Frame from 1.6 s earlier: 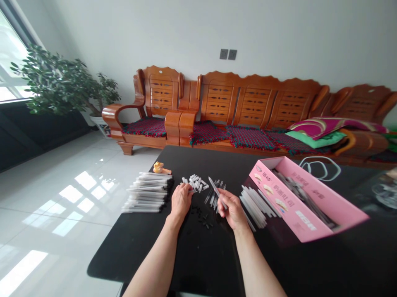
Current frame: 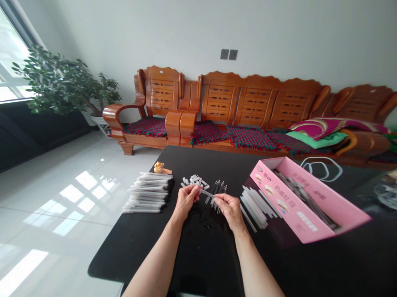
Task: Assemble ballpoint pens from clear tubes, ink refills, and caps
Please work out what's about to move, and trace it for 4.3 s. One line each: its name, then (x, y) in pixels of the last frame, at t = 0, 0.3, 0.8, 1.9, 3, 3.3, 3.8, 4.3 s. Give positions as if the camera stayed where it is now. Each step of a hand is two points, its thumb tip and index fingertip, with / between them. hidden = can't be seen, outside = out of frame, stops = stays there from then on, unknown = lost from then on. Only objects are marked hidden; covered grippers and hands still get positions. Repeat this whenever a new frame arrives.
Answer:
clear pen tube: (208, 194) (209, 194) (210, 195) (208, 195) (144, 186) hidden hidden hidden
left hand: (200, 186)/(203, 189) (202, 187)/(204, 189) (203, 188)/(206, 190) (200, 185)/(204, 190) (133, 181)/(129, 181) (134, 181)/(130, 180) (183, 184)/(185, 180) (189, 188)/(193, 188)
right hand: (216, 199)/(213, 198) (217, 198)/(213, 199) (218, 199)/(214, 201) (215, 198)/(210, 200) (226, 193)/(221, 192) (225, 193)/(220, 192) (239, 192)/(236, 193) unknown

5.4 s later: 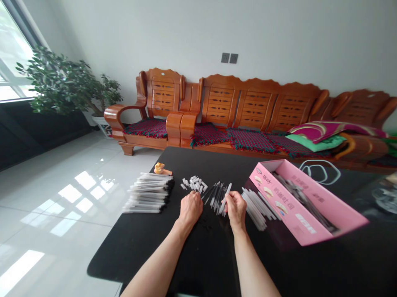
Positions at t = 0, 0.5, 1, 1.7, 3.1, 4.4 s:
clear pen tube: (225, 199) (232, 193) (231, 193) (236, 192) (234, 193) (227, 194)
small white pen cap: hidden hidden hidden hidden (186, 186) (207, 197)
left hand: (200, 199)/(200, 202) (200, 195)/(200, 193) (197, 192)/(199, 191) (195, 195)/(199, 194) (185, 192)/(189, 189) (206, 197)/(207, 197)
right hand: (226, 193)/(226, 196) (233, 191)/(232, 189) (232, 191)/(232, 189) (239, 192)/(240, 190) (234, 193)/(236, 192) (229, 194)/(229, 193)

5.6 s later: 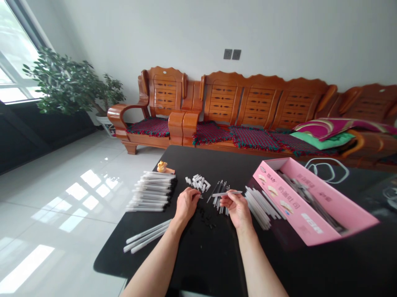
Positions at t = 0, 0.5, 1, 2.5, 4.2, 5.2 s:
small white pen cap: (201, 196) hidden hidden (210, 196) stops
left hand: (199, 194)/(202, 194) (204, 212)/(210, 207) (203, 211)/(210, 208) (212, 197)/(209, 193) (210, 196)/(209, 201) (212, 198)/(209, 200)

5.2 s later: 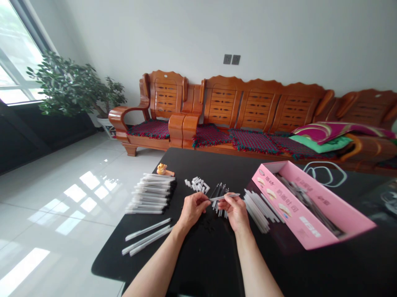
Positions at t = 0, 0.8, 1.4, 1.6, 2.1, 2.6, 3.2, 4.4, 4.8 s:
clear pen tube: (225, 197) (224, 199) (233, 200) (232, 204) (230, 209) (223, 216) (226, 210) stops
bunch of three assembled pens: (147, 236) (147, 236) (152, 233) (151, 228) (147, 217) stops
small white pen cap: (210, 200) (210, 203) (198, 201) (198, 201) (198, 201) (198, 201) (200, 200) (206, 212) (208, 213)
left hand: (211, 201)/(208, 203) (210, 204)/(209, 208) (160, 231)/(162, 219) (151, 232)/(159, 221) (145, 223)/(156, 208) (158, 217)/(164, 205) (197, 201)/(199, 201) (201, 213)/(206, 213) (207, 211)/(209, 213)
right hand: (225, 196)/(226, 195) (225, 198)/(225, 197) (234, 200)/(235, 197) (234, 204)/(236, 200) (231, 208)/(233, 207) (223, 211)/(221, 204) (222, 211)/(221, 204) (226, 206)/(224, 208) (227, 206)/(224, 209)

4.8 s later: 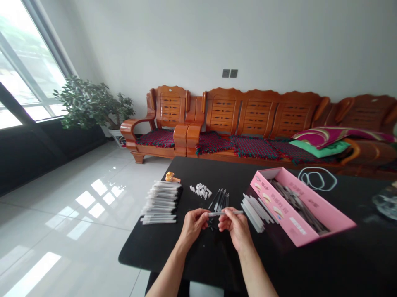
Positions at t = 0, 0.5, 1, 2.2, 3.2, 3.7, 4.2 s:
clear pen tube: (226, 213) (227, 212) (225, 213) (161, 193) hidden hidden hidden
clear pen tube: hidden hidden hidden hidden (236, 217) (245, 215) (246, 212)
black ink refill: hidden hidden hidden hidden (212, 201) (215, 198) (215, 192)
left hand: (209, 212)/(211, 215) (211, 212)/(212, 220) (210, 213)/(212, 216) (152, 193)/(150, 191) (203, 209)/(206, 208) (212, 205)/(212, 205) (209, 200)/(209, 201)
right hand: (226, 208)/(224, 211) (225, 205)/(224, 210) (224, 207)/(221, 211) (255, 216)/(254, 216) (239, 220)/(242, 224) (247, 219)/(247, 221) (249, 217)/(247, 219)

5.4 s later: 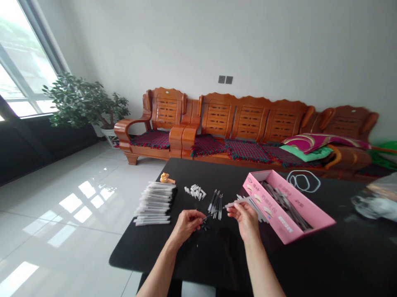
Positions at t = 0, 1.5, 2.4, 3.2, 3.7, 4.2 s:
clear pen tube: (235, 203) (229, 207) (224, 209) stops
small white pen cap: hidden (192, 208) (204, 206) (207, 211) stops
left hand: (204, 220)/(206, 219) (191, 211)/(193, 209) (205, 206)/(205, 205) (207, 208)/(206, 209) (209, 209)/(207, 211) (209, 209)/(206, 207)
right hand: (234, 202)/(236, 204) (226, 209)/(227, 207) (222, 209)/(224, 207) (217, 208)/(220, 207) (218, 209)/(221, 208) (218, 208)/(220, 211)

